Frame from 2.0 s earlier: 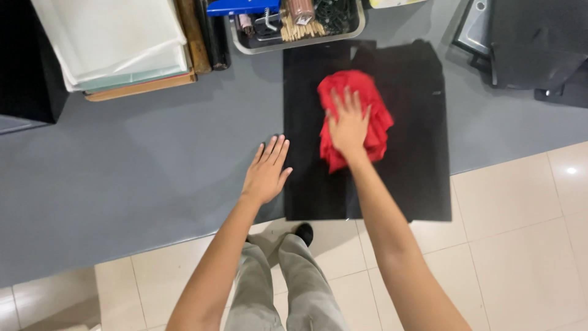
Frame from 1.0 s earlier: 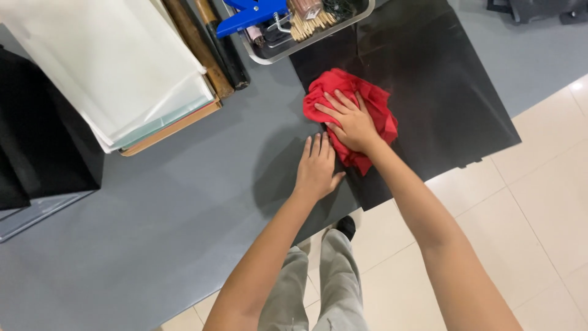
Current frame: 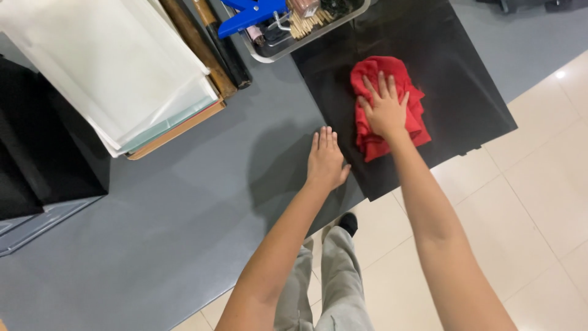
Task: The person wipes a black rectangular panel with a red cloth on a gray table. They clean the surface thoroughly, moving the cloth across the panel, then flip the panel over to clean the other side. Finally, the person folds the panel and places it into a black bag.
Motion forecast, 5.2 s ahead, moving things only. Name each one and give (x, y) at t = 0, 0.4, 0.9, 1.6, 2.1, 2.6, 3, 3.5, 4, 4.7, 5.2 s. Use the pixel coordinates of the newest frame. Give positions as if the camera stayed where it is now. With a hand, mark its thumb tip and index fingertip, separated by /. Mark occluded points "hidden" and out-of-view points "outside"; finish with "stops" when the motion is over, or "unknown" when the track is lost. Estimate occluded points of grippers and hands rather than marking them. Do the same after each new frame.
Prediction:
red cloth: (388, 108) (383, 162) (404, 125) (411, 122) (406, 141) (432, 87) (417, 116) (416, 136) (416, 140) (410, 159) (410, 161)
left hand: (347, 168)/(332, 134) (342, 171)/(330, 134) (363, 156)/(353, 126) (382, 181)/(354, 119) (372, 176)/(353, 118) (383, 172)/(355, 124) (374, 164)/(369, 138) (382, 171)/(370, 141) (382, 170)/(370, 139) (378, 169)/(364, 138) (379, 169)/(364, 138)
right hand: (358, 104)/(362, 80) (356, 169)/(356, 144) (386, 117)/(392, 98) (395, 115)/(403, 94) (391, 139)/(399, 119) (436, 87)/(427, 61) (405, 125)/(407, 106) (406, 142)/(401, 126) (403, 151)/(401, 128) (397, 170)/(393, 151) (398, 176)/(391, 152)

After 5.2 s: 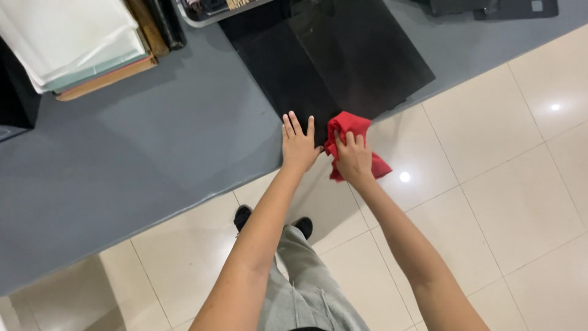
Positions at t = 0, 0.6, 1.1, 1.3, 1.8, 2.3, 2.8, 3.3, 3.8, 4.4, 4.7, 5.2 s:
red cloth: (353, 144) (360, 151) (362, 148) (366, 135) (367, 131) (367, 132) (382, 113) (363, 130) (363, 130) (362, 125) (357, 141) (366, 98)
left hand: (323, 148)/(310, 116) (323, 148)/(311, 116) (325, 149)/(313, 116) (324, 148)/(313, 116) (325, 149)/(313, 116) (325, 149)/(314, 117) (323, 148)/(312, 116) (323, 147)/(312, 115) (323, 148)/(312, 116) (321, 149)/(311, 117) (321, 149)/(312, 117) (310, 166)/(311, 119)
right hand: (341, 158)/(335, 133) (354, 155)/(362, 132) (349, 156)/(348, 132) (353, 141)/(351, 118) (356, 137)/(353, 114) (356, 139)/(351, 116) (375, 116)/(371, 89) (351, 134)/(345, 115) (351, 136)/(343, 115) (349, 128)/(343, 107) (346, 147)/(341, 124) (353, 101)/(355, 75)

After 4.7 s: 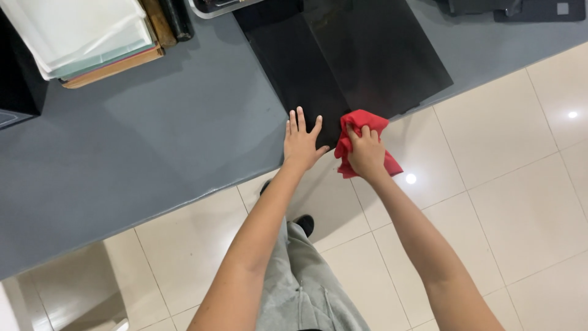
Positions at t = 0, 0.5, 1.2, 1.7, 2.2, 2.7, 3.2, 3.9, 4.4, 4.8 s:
red cloth: (364, 143) (375, 99) (345, 117) (334, 105) (480, 79) (423, 114) (332, 136) (348, 39) (318, 116) (327, 39)
black foldable plastic panel: (340, 49) (340, 49) (352, 65) (354, 66) (381, 71) (327, 90) (326, 102) (316, 81) stops
left hand: (327, 149)/(319, 116) (314, 166)/(318, 118) (302, 104)/(285, 89) (310, 117)/(317, 110) (287, 86)/(292, 84) (267, 115)/(255, 114) (291, 130)/(283, 104) (299, 124)/(278, 89) (297, 126)/(279, 91) (305, 126)/(278, 85)
right hand: (352, 148)/(348, 124) (362, 102)/(365, 75) (333, 119)/(332, 96) (299, 101)/(322, 72) (444, 44)/(452, 14) (407, 86)/(411, 74) (314, 144)/(312, 122) (331, 38)/(339, 9) (306, 129)/(292, 105) (298, 38)/(312, 6)

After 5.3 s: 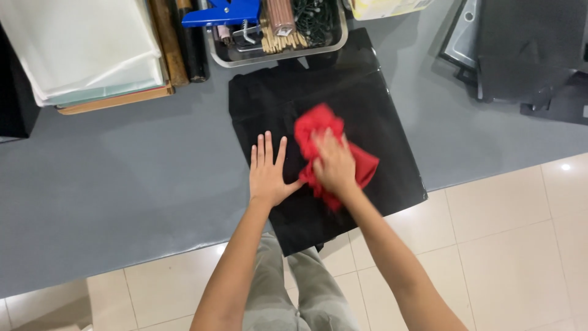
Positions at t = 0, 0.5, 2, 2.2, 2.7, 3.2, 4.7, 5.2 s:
red cloth: (333, 155) (333, 176) (382, 140) (325, 186) (332, 136) (304, 145) (364, 176) (312, 200)
left hand: (305, 181)/(282, 137) (305, 178)/(282, 134) (277, 197)/(255, 147) (275, 194)/(255, 144) (274, 199)/(255, 147) (270, 198)/(246, 141) (269, 201)/(257, 147) (265, 203)/(261, 147)
right hand: (318, 159)/(314, 132) (321, 187)/(310, 162) (367, 137)/(369, 117) (306, 198)/(295, 174) (297, 135)/(304, 109) (274, 153)/(266, 128) (337, 176)/(348, 150) (295, 212)/(289, 186)

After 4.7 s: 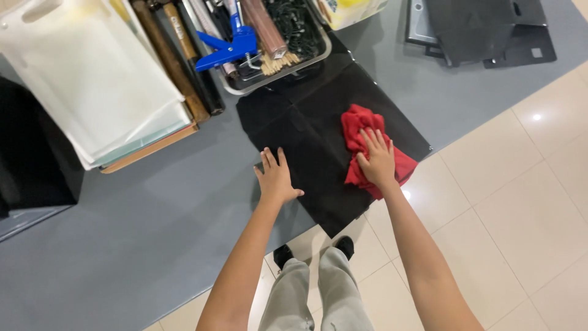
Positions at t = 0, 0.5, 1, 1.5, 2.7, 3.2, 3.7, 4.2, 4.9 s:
red cloth: (375, 153) (339, 186) (411, 123) (469, 105) stops
black foldable plastic panel: (331, 132) (331, 132) (331, 132) (331, 132) (372, 117) (312, 86) (304, 116) (292, 110) (295, 137)
left hand: (302, 193)/(278, 148) (298, 197)/(281, 149) (299, 196)/(281, 147) (279, 194)/(269, 147) (296, 160)/(293, 159) (227, 146)/(213, 133) (207, 153)/(203, 132) (221, 160)/(218, 152) (271, 124)/(272, 106)
right hand: (355, 156)/(357, 131) (328, 197)/(316, 175) (390, 125)/(394, 105) (390, 112)/(393, 99) (460, 144)/(440, 123) (385, 99)/(403, 65) (397, 101)/(467, 49) (265, 145)/(275, 71) (319, 162)/(316, 136)

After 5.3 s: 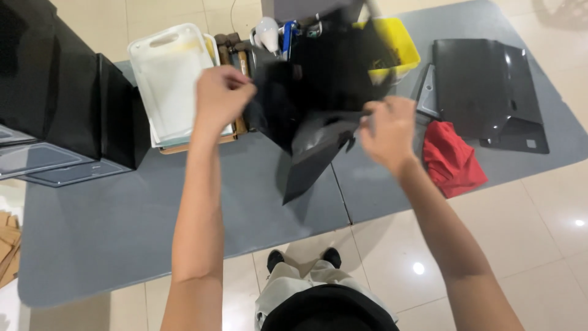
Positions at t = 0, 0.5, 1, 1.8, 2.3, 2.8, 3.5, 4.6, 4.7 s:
black foldable plastic panel: (320, 101) (332, 117) (350, 120) (348, 121) (347, 117) (333, 114) (361, 140) (326, 99) (326, 101)
left hand: (249, 86)/(246, 83) (274, 126)/(290, 99) (310, 108)/(298, 103) (282, 68)/(253, 62) (280, 92)/(282, 74) (272, 111)/(272, 97) (298, 130)/(306, 109) (256, 87)/(256, 65) (257, 85)/(253, 67)
right hand: (366, 122)/(368, 109) (379, 123)/(375, 113) (416, 109)/(412, 105) (391, 112)/(380, 106) (371, 145)/(367, 96) (372, 91)/(372, 86) (299, 69)/(290, 87) (354, 65)/(349, 60) (358, 68)/(356, 61)

